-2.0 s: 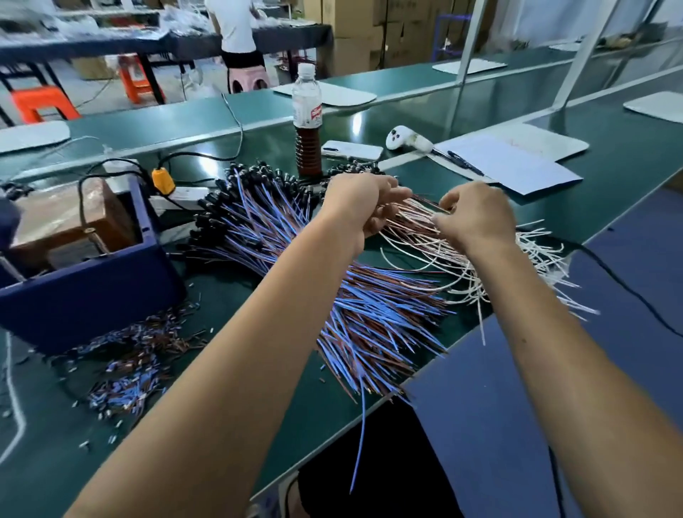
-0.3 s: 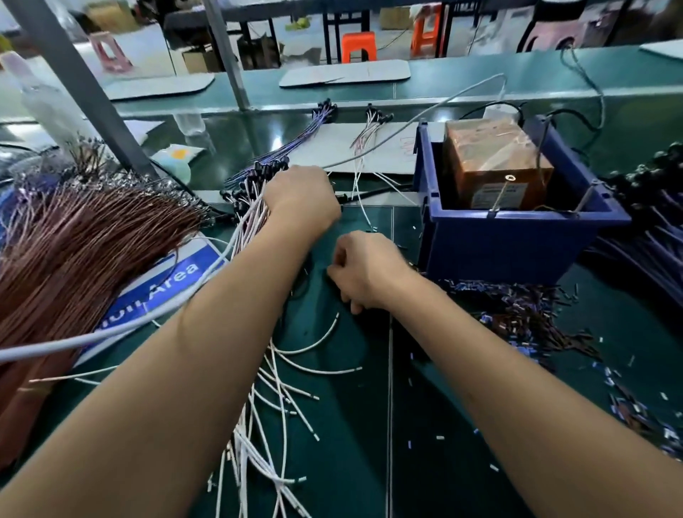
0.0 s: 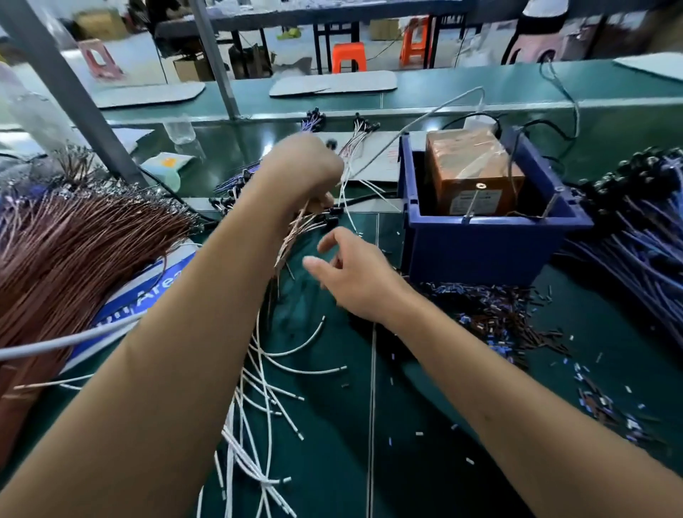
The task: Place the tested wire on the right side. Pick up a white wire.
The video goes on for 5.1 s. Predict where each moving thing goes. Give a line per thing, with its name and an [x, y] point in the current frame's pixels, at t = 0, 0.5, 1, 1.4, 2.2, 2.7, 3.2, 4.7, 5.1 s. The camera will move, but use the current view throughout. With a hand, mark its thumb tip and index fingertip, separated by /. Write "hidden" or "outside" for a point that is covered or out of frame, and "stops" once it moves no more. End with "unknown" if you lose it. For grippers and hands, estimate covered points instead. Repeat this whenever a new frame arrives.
white and brown wire with black lamp: [306, 214] [433, 194] [539, 235] [497, 292] [495, 301] [513, 282] [531, 272] [453, 460] [464, 444]
right hand: [304, 255]/[318, 257] [425, 104]/[396, 134] [566, 219]/[560, 218] [509, 283]/[506, 279] [508, 289]/[506, 288] [569, 256]/[579, 248] [647, 239]/[583, 254] [539, 280]/[508, 284] [555, 273]/[534, 279]

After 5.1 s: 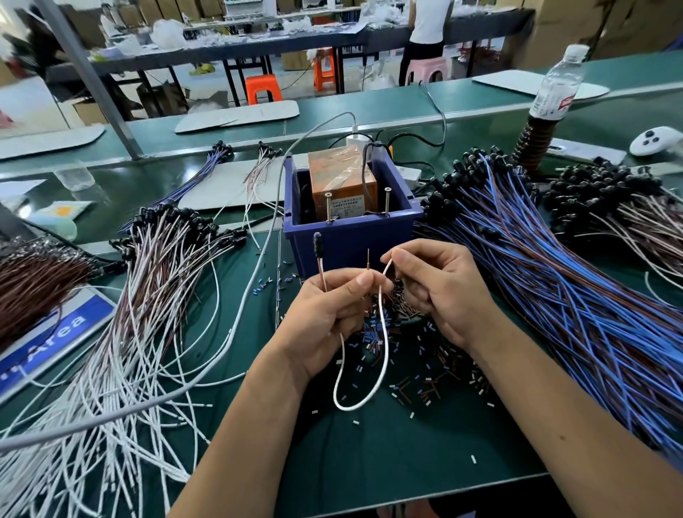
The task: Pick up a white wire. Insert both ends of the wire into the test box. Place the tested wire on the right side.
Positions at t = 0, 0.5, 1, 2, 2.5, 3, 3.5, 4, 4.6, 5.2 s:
white and brown wire with black lamp: [347, 408] [356, 406] [386, 392] [369, 325] [364, 319] outside outside outside outside hidden
left hand: [372, 279]/[387, 285] [362, 271]/[377, 274] [368, 265]/[375, 264] [316, 234]/[326, 233] [283, 233]/[289, 225] [668, 171]/outside outside [654, 175]/[664, 189] [665, 209]/[668, 215] [526, 234]/[530, 257]
right hand: [397, 253]/[385, 262] [408, 242]/[395, 263] [403, 248]/[395, 255] [406, 217]/[398, 201] [430, 219]/[422, 201] outside outside outside outside [551, 206]/[550, 202]

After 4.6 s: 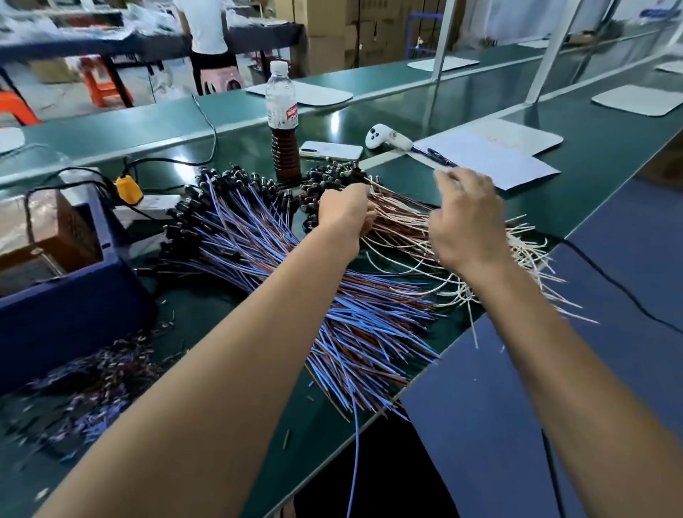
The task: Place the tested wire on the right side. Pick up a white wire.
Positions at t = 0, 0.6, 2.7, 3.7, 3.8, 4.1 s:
white and brown wire with black lamp: hidden hidden outside [78, 387] [91, 377] [110, 364]
left hand: [363, 198]/[366, 202] [211, 265]/[213, 290] outside [47, 363]/[22, 399] [39, 366]/[28, 397] [80, 364]/[91, 361]
right hand: [442, 206]/[442, 180] [239, 227]/[244, 221] outside [82, 330]/[81, 331] [107, 303]/[100, 308] [107, 306]/[104, 301]

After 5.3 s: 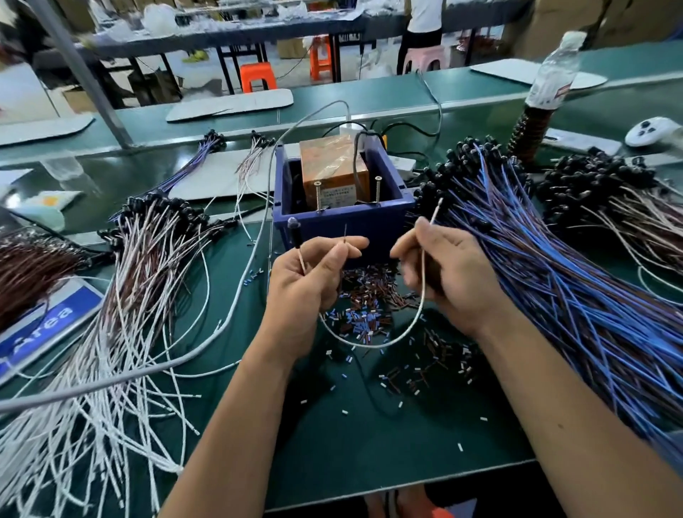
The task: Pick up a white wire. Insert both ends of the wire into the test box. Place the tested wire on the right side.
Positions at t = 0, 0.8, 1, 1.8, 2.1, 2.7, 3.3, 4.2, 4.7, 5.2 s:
white and brown wire with black lamp: [365, 346] [368, 389] [366, 398] [362, 398] [363, 403] [358, 296] [356, 313] [537, 297] outside outside
left hand: [343, 249]/[357, 258] [385, 278]/[395, 292] [390, 287]/[397, 302] [365, 263]/[376, 278] [368, 265]/[377, 281] [287, 211]/[291, 204] [310, 217]/[316, 220] [517, 151]/[526, 159] outside outside
right hand: [419, 220]/[393, 254] [402, 224]/[374, 228] [412, 222]/[393, 232] [379, 241]/[364, 259] [377, 260]/[368, 263] [411, 189]/[402, 179] [398, 205]/[392, 195] [623, 161]/[608, 151] outside outside

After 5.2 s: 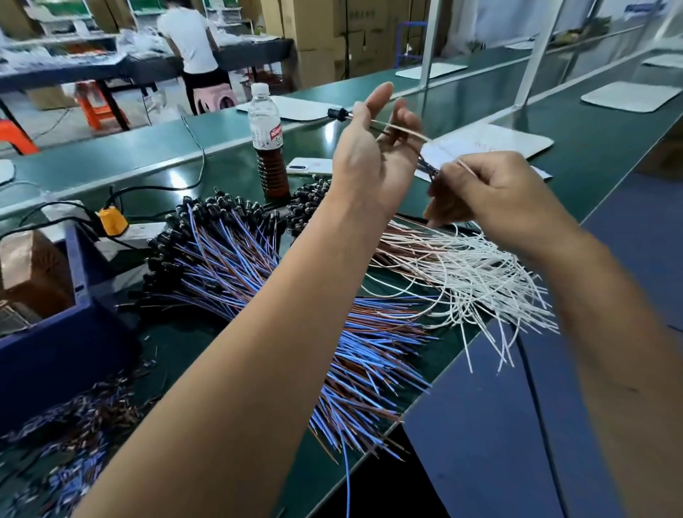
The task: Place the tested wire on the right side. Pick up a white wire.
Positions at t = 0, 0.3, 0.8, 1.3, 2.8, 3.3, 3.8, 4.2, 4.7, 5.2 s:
white and brown wire with black lamp: [448, 156] [440, 176] [402, 218] hidden hidden hidden hidden hidden hidden hidden
white and brown wire with black lamp: hidden hidden hidden hidden outside outside outside [37, 391] [62, 395] [58, 372]
left hand: [370, 108]/[402, 99] [366, 145]/[386, 170] [360, 196]/[368, 214] outside outside unknown
right hand: [445, 166]/[435, 199] [453, 176]/[448, 204] [413, 238]/[442, 229] [46, 424]/[87, 423] outside outside outside/[18, 343] [32, 375]/[66, 371] [48, 371]/[76, 374] [104, 318]/[114, 320]

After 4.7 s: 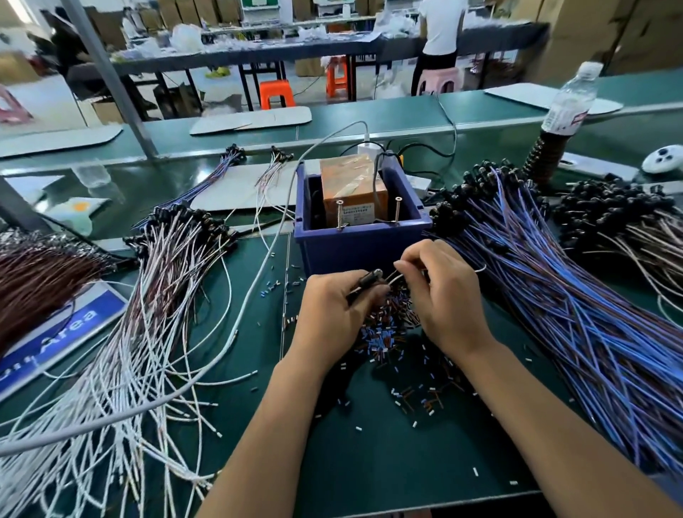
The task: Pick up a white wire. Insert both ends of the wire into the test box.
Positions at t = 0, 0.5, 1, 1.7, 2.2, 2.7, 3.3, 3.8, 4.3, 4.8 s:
white and brown wire with black lamp: [395, 278] [398, 260] [409, 257] [406, 376] [411, 409] [413, 395] [400, 344] [377, 305] [371, 304] [371, 300]
left hand: [382, 285]/[380, 295] [370, 276]/[370, 291] [378, 282]/[381, 291] [376, 272]/[388, 274] [379, 278]/[395, 292] [372, 275]/[386, 282] [360, 255]/[362, 249] [315, 238]/[319, 228] [317, 240]/[321, 231] [327, 246]/[328, 262]
right hand: [402, 256]/[406, 267] [443, 235]/[444, 240] [476, 223]/[452, 229] [375, 295]/[384, 320] [411, 253]/[404, 261] [415, 249]/[407, 267] [423, 236]/[419, 239] [426, 223]/[421, 203] [420, 225]/[415, 213] [417, 229]/[411, 217]

